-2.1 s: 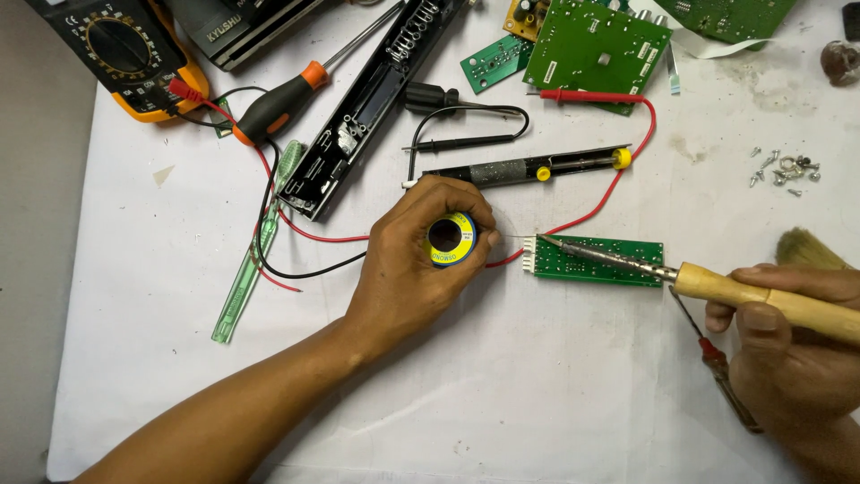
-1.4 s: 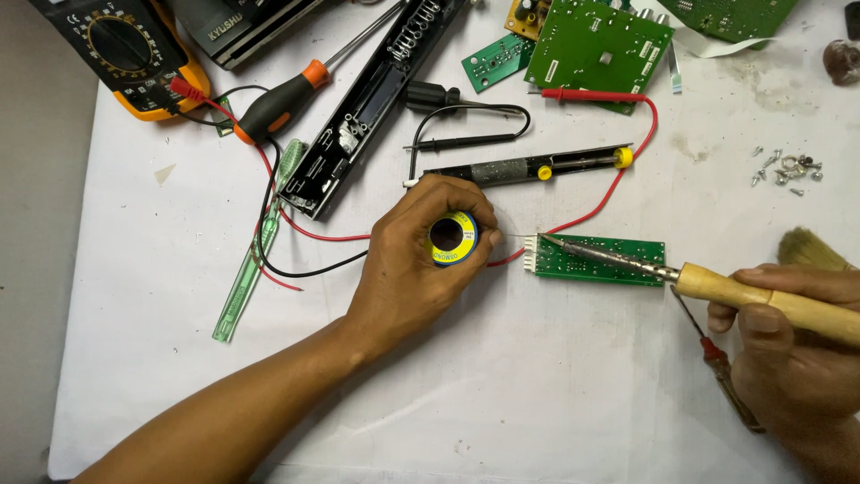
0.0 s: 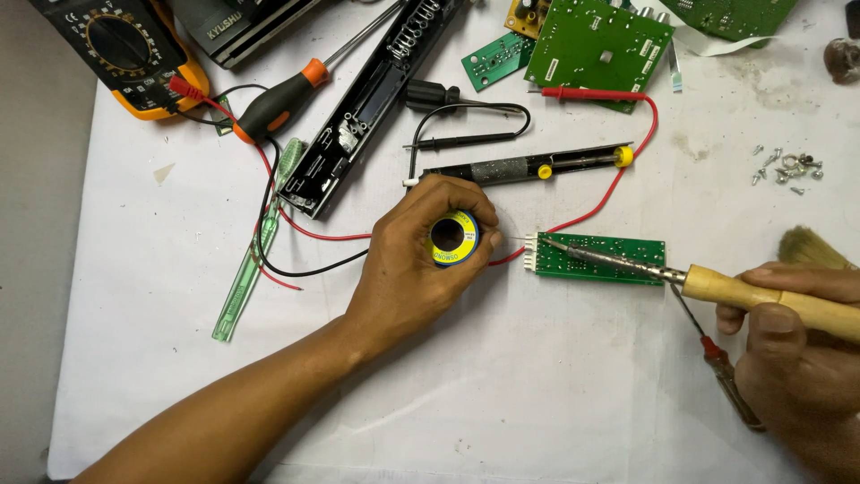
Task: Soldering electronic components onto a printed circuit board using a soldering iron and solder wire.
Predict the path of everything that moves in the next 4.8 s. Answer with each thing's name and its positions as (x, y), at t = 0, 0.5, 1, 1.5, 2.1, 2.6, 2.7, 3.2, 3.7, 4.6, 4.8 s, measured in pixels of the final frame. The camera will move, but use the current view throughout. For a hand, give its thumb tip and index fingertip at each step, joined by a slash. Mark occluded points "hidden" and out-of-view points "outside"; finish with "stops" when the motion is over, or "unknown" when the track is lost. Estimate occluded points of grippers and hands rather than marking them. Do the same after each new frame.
right hand: (781, 296)/(763, 287) (773, 292)/(761, 281) (769, 294)/(758, 281) (773, 294)/(758, 288) (773, 309)/(742, 321) (793, 321)/(755, 320) (804, 315)/(753, 335) (775, 295)/(749, 307) (772, 304)/(753, 302) (762, 299)/(747, 309) (767, 299)/(756, 298)

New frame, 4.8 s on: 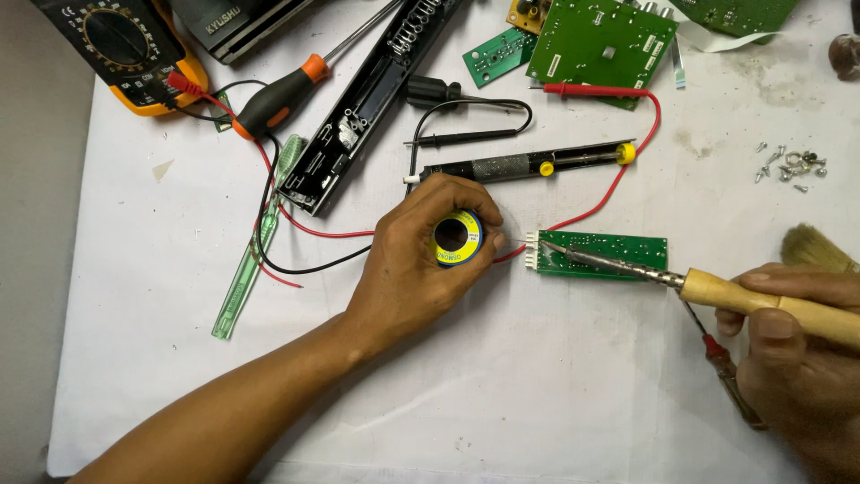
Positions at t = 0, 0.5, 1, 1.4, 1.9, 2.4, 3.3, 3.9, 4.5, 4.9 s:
right hand: (771, 298)/(759, 296) (799, 300)/(759, 327) (780, 297)/(770, 297) (777, 300)/(759, 305) (776, 296)/(761, 297) (772, 299)/(762, 289) (786, 325)/(757, 333) (774, 301)/(764, 293) (772, 305)/(762, 294) (778, 308)/(759, 306)

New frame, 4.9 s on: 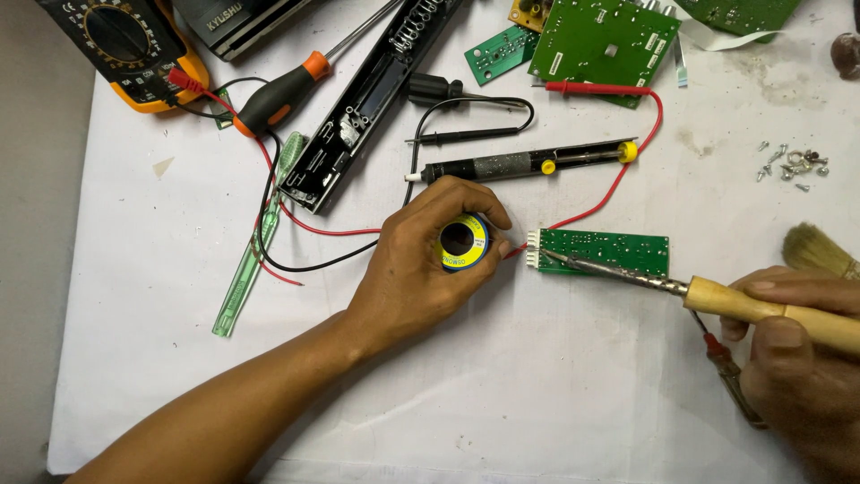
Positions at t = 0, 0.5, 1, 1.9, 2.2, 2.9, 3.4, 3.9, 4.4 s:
wooden-handled soldering iron: (683, 289) (694, 288) (686, 288) (687, 289) (688, 289) (693, 290) (719, 277) (795, 261) (753, 270)
blue and yellow solder wire spool: (462, 241) (460, 238) (460, 238) (467, 242) (468, 241) (466, 241) (459, 238) (530, 366) (556, 371)
left hand: (507, 243)/(501, 230) (506, 239)/(500, 225) (506, 239)/(500, 225) (515, 240)/(509, 233) (516, 239)/(510, 231) (517, 238)/(507, 228) (511, 237)/(498, 226) (591, 368)/(574, 367) (617, 388)/(606, 369)
right hand: (780, 309)/(762, 306) (791, 321)/(762, 339) (785, 313)/(774, 301) (783, 317)/(764, 307) (780, 321)/(762, 322) (793, 322)/(766, 333) (814, 297)/(774, 329) (710, 411)/(766, 363) (654, 386)/(733, 360)

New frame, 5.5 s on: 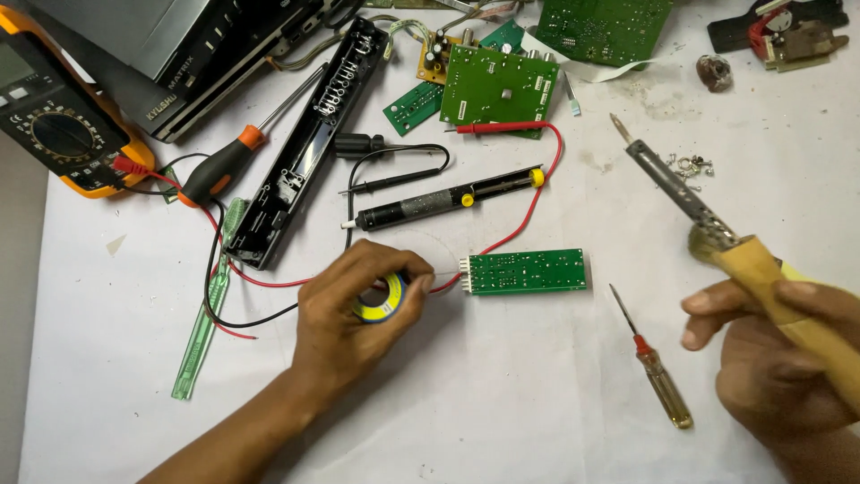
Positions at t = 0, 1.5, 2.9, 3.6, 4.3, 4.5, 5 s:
wooden-handled soldering iron: (728, 242) (611, 292) (604, 295) stops
left hand: (426, 278)/(426, 278) (408, 281)/(409, 273) stops
right hand: (816, 368)/(787, 292) (700, 306)/(700, 285) (693, 304)/(690, 286) (695, 312)/(689, 287) (691, 314)/(689, 288) stops

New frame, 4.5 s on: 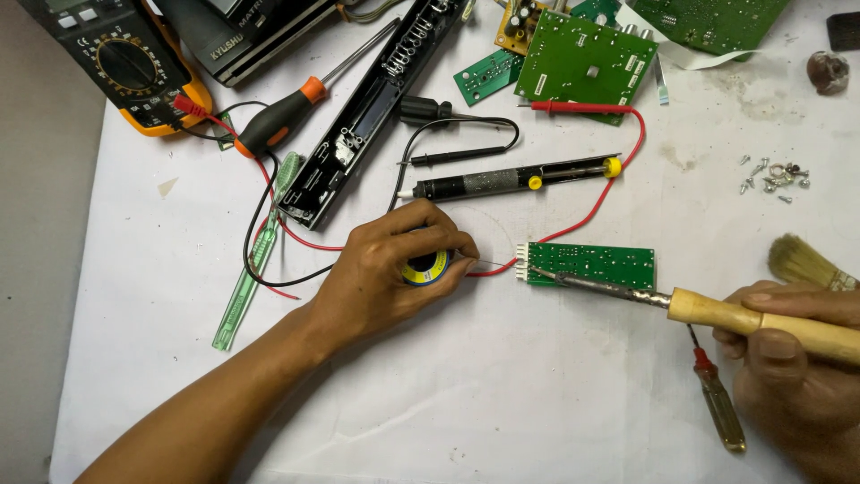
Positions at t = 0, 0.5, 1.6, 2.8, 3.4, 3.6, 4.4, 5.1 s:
right hand: (773, 334)/(764, 307) (771, 333)/(768, 306) (777, 329)/(768, 305) (776, 331)/(772, 307) (773, 314)/(771, 310) (779, 332)/(770, 309) (775, 312)/(773, 314) (782, 321)/(775, 307)

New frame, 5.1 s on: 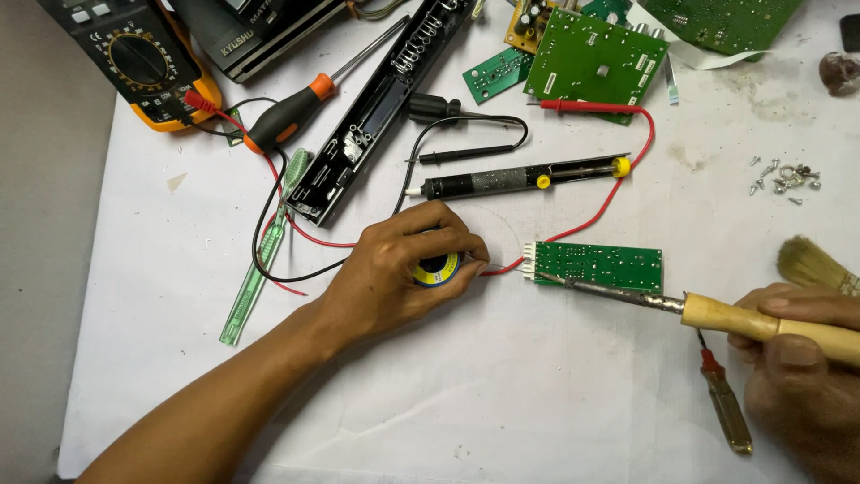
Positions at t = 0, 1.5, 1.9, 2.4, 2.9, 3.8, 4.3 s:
right hand: (793, 323)/(785, 310) (788, 326)/(781, 312) (798, 332)/(764, 362) (796, 329)/(785, 311) (791, 330)/(784, 313) (787, 317)/(777, 322) (827, 321)/(799, 317)

